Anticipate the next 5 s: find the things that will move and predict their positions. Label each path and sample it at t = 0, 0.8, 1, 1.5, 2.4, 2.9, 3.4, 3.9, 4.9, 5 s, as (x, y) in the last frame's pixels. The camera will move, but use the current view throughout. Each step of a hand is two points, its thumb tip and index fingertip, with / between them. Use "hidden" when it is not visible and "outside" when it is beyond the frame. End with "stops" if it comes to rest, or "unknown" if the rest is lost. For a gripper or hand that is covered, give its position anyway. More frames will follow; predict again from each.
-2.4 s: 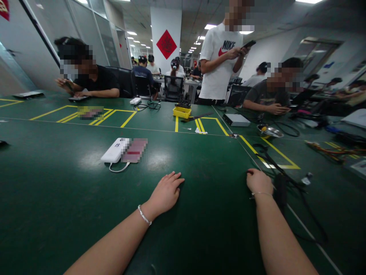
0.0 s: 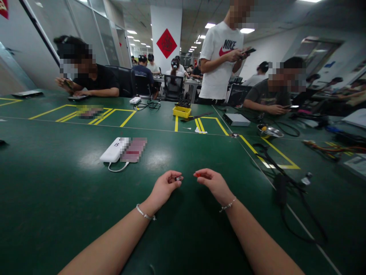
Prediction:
small orange button cap: (196, 175) (191, 177) (189, 179) (191, 178) (190, 179) (190, 179) (190, 178) (191, 177) (189, 180) (189, 180)
left hand: (181, 183)/(181, 175) (176, 174)/(182, 179) (176, 173)/(182, 179) (183, 185)/(180, 179) (184, 188)/(180, 182) (183, 185)/(185, 175) (181, 183)/(184, 179) (181, 183)/(183, 176) (185, 191)/(183, 181) (184, 191)/(182, 181)
right hand: (199, 179)/(196, 174) (195, 175)/(190, 177) (192, 179)/(190, 177) (193, 177)/(191, 177) (191, 183)/(191, 178) (191, 184)/(191, 179) (192, 180)/(190, 178) (194, 177)/(190, 177) (192, 181)/(191, 177) (192, 183)/(191, 177)

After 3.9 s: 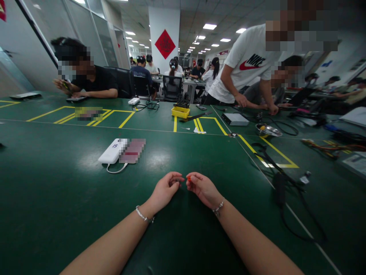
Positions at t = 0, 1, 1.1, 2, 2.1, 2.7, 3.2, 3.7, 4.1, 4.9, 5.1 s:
left hand: (180, 184)/(182, 176) (183, 192)/(182, 181) (183, 192)/(181, 182) (180, 186)/(176, 179) (180, 186)/(175, 178) (178, 183)/(179, 175) (180, 185)/(179, 175) (179, 185)/(181, 181) (179, 183)/(180, 173) (181, 188)/(178, 184) (181, 187)/(178, 184)
right hand: (192, 178)/(189, 178) (191, 182)/(190, 178) (190, 183)/(189, 178) (191, 178)/(188, 180) (190, 180)/(188, 179) (191, 180)/(187, 179) (190, 183)/(187, 181) stops

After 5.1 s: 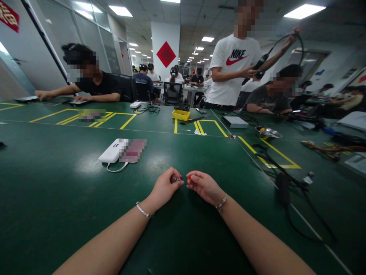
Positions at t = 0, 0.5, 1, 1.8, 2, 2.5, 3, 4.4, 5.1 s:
left hand: (183, 183)/(180, 179) (179, 181)/(182, 173) (181, 184)/(181, 179) (183, 182)/(182, 176) (181, 180)/(182, 175) (181, 177)/(181, 170) (181, 176)/(181, 173) (177, 174)/(180, 173) (184, 182)/(184, 178)
right hand: (192, 178)/(189, 176) (191, 178)/(187, 176) (191, 180)/(189, 176) (193, 177)/(189, 175) (192, 178)/(189, 175) (192, 180)/(190, 175) (193, 177)/(190, 174) (196, 171)/(193, 178) (192, 179)/(192, 175)

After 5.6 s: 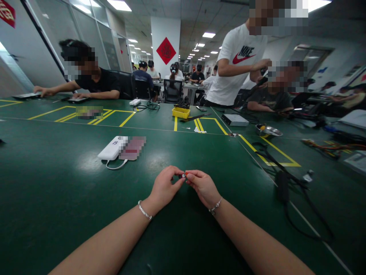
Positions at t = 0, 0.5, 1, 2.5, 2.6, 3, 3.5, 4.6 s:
small black and silver switch: (183, 176) (181, 174) (181, 175) (201, 166) (206, 165) (248, 167) hidden hidden
small orange button cap: (186, 175) (184, 173) (184, 174) (203, 163) (207, 162) hidden hidden hidden
right hand: (187, 176)/(187, 173) (190, 173)/(184, 173) (190, 173)/(185, 173) (205, 164)/(202, 161) (210, 162)/(207, 159) (250, 167)/(247, 166) unknown

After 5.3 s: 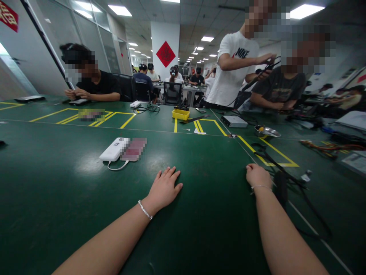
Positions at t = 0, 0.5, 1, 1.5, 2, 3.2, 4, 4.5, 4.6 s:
right hand: (248, 167)/(247, 168) (248, 170)/(247, 170) (249, 171)/(251, 168) (251, 171)/(251, 169) (255, 168)/(253, 167) (234, 165)/(237, 157) (215, 166)/(214, 165) (196, 179)/(194, 176) (196, 180)/(195, 177)

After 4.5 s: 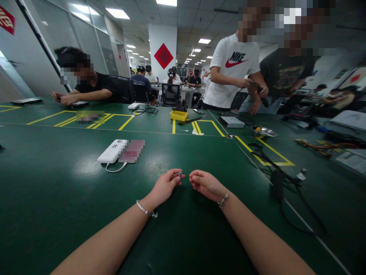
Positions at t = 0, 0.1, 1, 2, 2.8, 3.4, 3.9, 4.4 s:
left hand: (180, 178)/(183, 172) (181, 178)/(183, 172) (183, 182)/(185, 176) (182, 184)/(181, 177) (181, 180)/(184, 176) (183, 184)/(182, 180) (183, 184)/(183, 181) (182, 181)/(184, 174)

